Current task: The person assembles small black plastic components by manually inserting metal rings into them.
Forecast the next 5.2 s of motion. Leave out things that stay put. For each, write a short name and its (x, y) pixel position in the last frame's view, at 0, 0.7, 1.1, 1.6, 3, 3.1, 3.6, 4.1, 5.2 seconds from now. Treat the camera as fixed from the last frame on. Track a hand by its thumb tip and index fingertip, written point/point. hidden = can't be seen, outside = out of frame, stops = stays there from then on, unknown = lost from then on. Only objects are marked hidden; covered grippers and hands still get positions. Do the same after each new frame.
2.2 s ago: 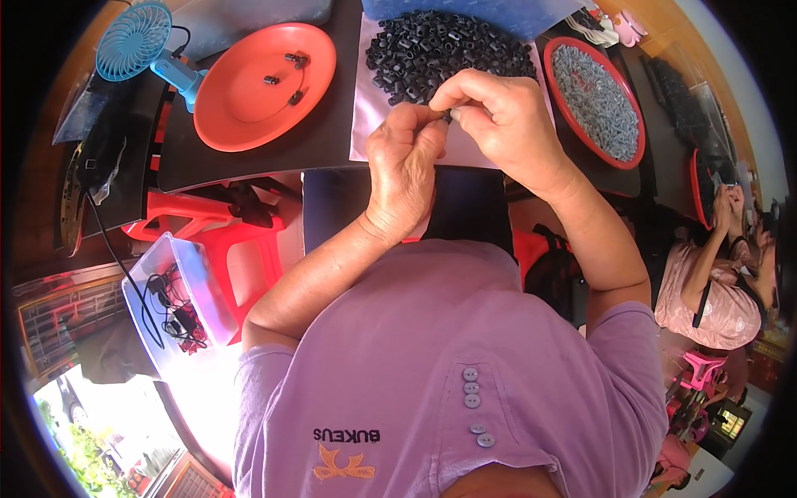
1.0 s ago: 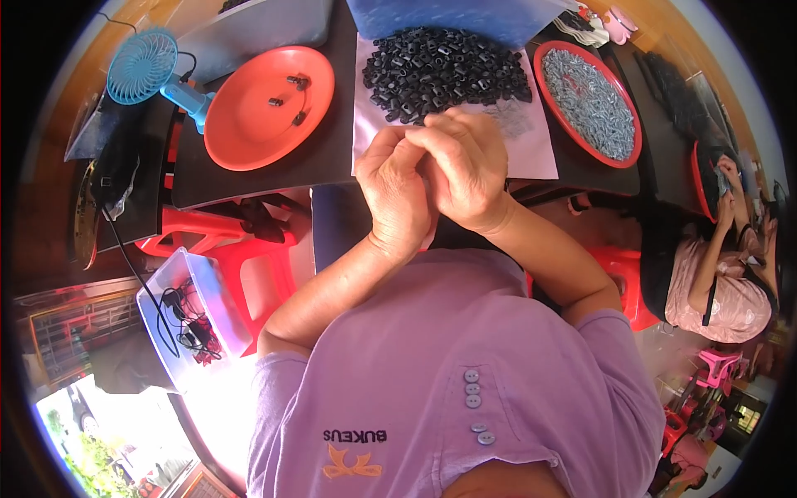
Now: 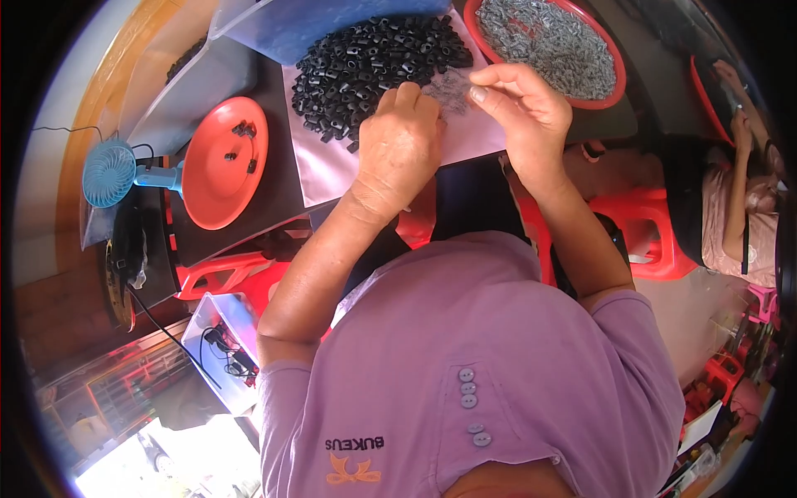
black plastic component: hidden hidden hidden hidden (341, 146) (341, 145) (343, 143) (358, 149) (363, 145)
small metal ring: hidden (435, 100) (434, 94) hidden hidden hidden hidden (351, 137) hidden
left hand: (439, 128)/(436, 119) (433, 111)/(426, 109) (432, 109)/(424, 100) (393, 136)/(391, 130) (339, 149)/(337, 143) (340, 149)/(338, 143) (335, 151)/(331, 143) (352, 157)/(349, 147) (352, 154)/(368, 149)
right hand: (474, 93)/(476, 79) (445, 102)/(438, 87) (442, 92)/(439, 82) (451, 114)/(450, 109) (403, 144)/(401, 146) (406, 141)/(403, 143) (394, 130)/(392, 127) (360, 135)/(355, 124) (374, 153)/(365, 138)

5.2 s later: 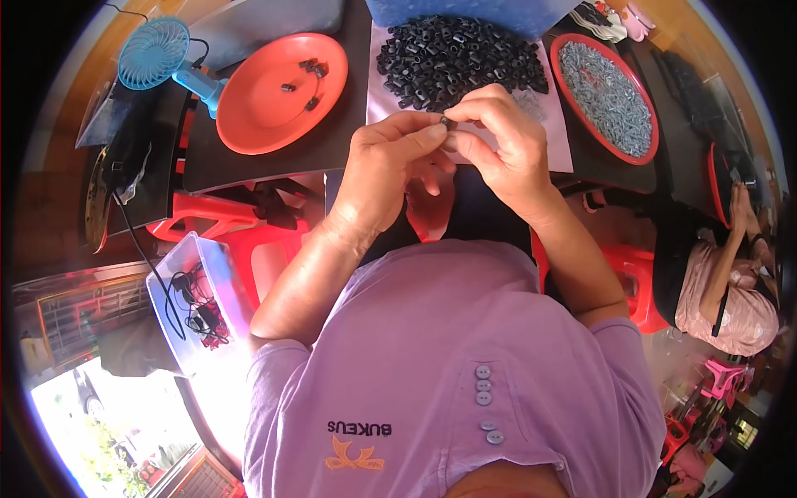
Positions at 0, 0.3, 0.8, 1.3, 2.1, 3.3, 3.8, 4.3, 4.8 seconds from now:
black plastic component: (446, 122) (400, 119) (377, 113) (384, 62) (394, 71) (426, 108) (435, 111) (436, 109) (445, 110)
small black plastic insert: hidden hidden hidden (404, 135) hidden hidden hidden hidden (447, 109)
left hand: (432, 126)/(444, 128) (396, 123)/(411, 123) (371, 116)/(390, 116) (378, 69)/(398, 65) (384, 76)/(404, 76) (421, 111)/(429, 111) (429, 115)/(437, 118) (432, 115)/(440, 119) (437, 114)/(444, 116)
right hand: (452, 133)/(458, 116) (454, 99)/(455, 99) (427, 103)/(425, 101) (412, 135)/(415, 126) (410, 150)/(411, 143) (441, 93)/(429, 83) (453, 105)/(434, 98) (450, 97)/(434, 90) (458, 99)/(442, 96)

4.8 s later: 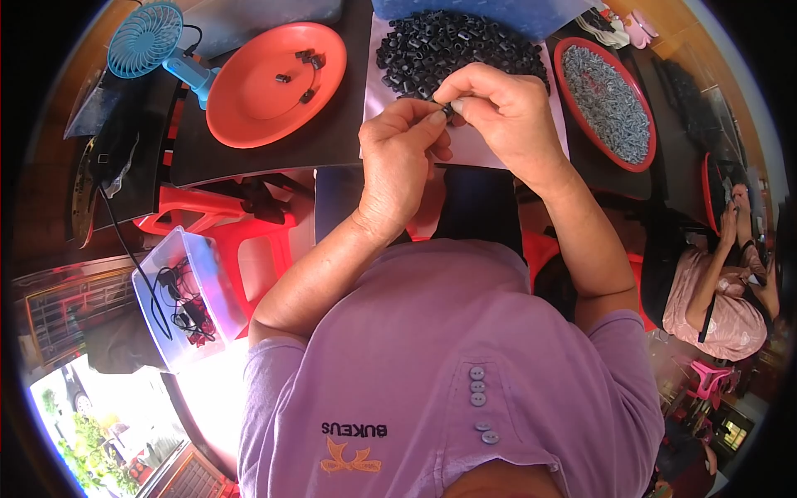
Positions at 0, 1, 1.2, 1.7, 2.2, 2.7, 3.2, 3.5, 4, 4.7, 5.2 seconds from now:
black plastic component: (447, 110) (450, 114) (451, 116) (455, 118) (452, 115) (450, 119) (447, 124) (446, 126) (453, 132) (453, 128) (458, 128)
left hand: (439, 113)/(445, 115) (443, 116)/(447, 119) (445, 119)/(449, 121) (451, 122)/(455, 128) (447, 122)/(452, 128) (437, 127)/(451, 122) (434, 129)/(443, 122) (436, 126)/(447, 127) (445, 130)/(452, 135) (448, 130)/(455, 132) (452, 133)/(458, 139)
right hand: (462, 99)/(446, 95) (468, 102)/(451, 98) (468, 104)/(448, 101) (468, 112)/(457, 108) (464, 116)/(452, 110) (445, 137)/(433, 116) (454, 133)/(443, 120) (467, 122)/(453, 118) (472, 119)/(460, 119) (470, 118)/(458, 113) (473, 115)/(467, 114)

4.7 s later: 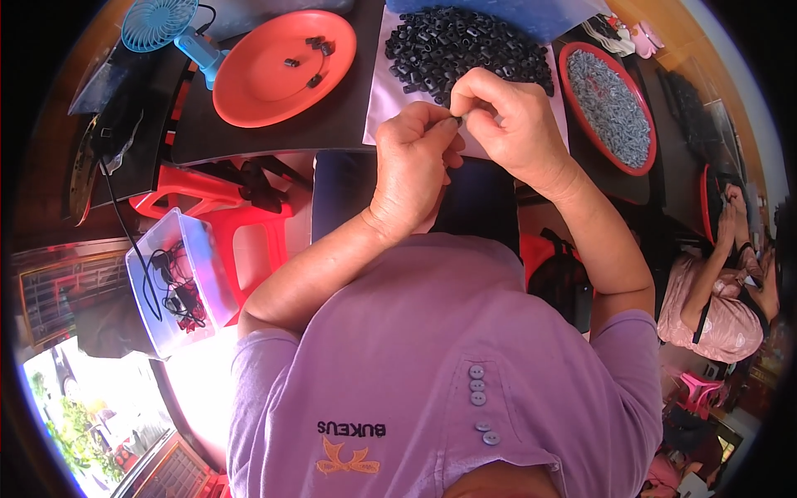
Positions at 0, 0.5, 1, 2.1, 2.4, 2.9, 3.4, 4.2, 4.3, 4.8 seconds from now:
left hand: (453, 121)/(459, 124) (457, 124)/(462, 131) (457, 125)/(461, 133) (443, 113)/(456, 106) (447, 118)/(462, 112) (438, 115)/(451, 115) (439, 114)/(452, 115) (453, 117)/(458, 123) (456, 117)/(461, 124) (463, 114)/(468, 123)
right hand: (475, 110)/(464, 104) (479, 108)/(473, 106) (467, 124)/(463, 124) (445, 126)/(446, 95) (456, 116)/(456, 99) (451, 118)/(447, 107) (454, 122)/(451, 112) (476, 105)/(464, 102) (477, 105)/(466, 101) (473, 117)/(468, 114)

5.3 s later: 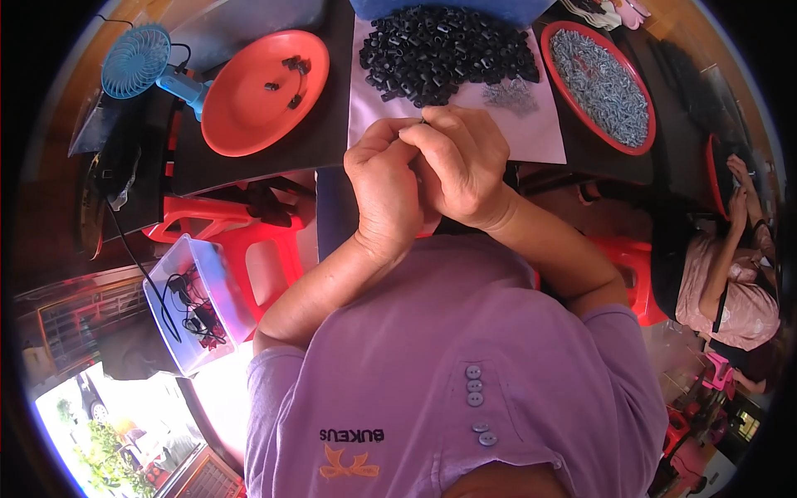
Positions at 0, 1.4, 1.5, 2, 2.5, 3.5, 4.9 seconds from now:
small metal ring: hidden hidden hidden hidden hidden (493, 85) (469, 94)
left hand: (411, 139)/(425, 126) (391, 82)/(393, 76) (453, 97)/(457, 93) (478, 116)/(481, 108) (490, 113)/(488, 109) (419, 120)/(419, 112) (416, 125)/(410, 114)
right hand: (415, 151)/(414, 129) (538, 92)/(545, 78) (538, 93)/(545, 81) (533, 104)/(539, 95) (533, 107)/(539, 98) (499, 93)/(500, 83) (477, 100)/(476, 91)

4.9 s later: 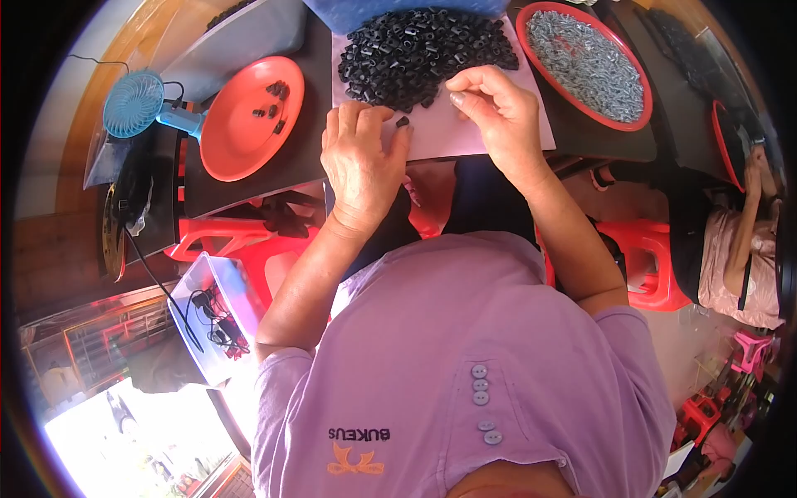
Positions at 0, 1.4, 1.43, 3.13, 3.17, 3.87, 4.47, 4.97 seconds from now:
black plastic component: (402, 122) (412, 117) (413, 117) (399, 135) (398, 136) (398, 136) (356, 85) (386, 91)
small metal ring: (447, 91) (409, 107) (408, 108) hidden hidden hidden hidden hidden
left hand: (401, 129)/(392, 119) (404, 125)/(403, 118) (404, 126)/(403, 118) (392, 141)/(399, 137) (392, 141)/(399, 137) (391, 141)/(398, 137) (346, 93)/(360, 88) (375, 98)/(394, 96)
right hand: (457, 95)/(454, 87) (423, 105)/(413, 95) (422, 106)/(412, 95) (374, 87)/(372, 87) (374, 88)/(372, 88) (380, 86)/(366, 86) (365, 154)/(360, 140) (396, 158)/(389, 156)

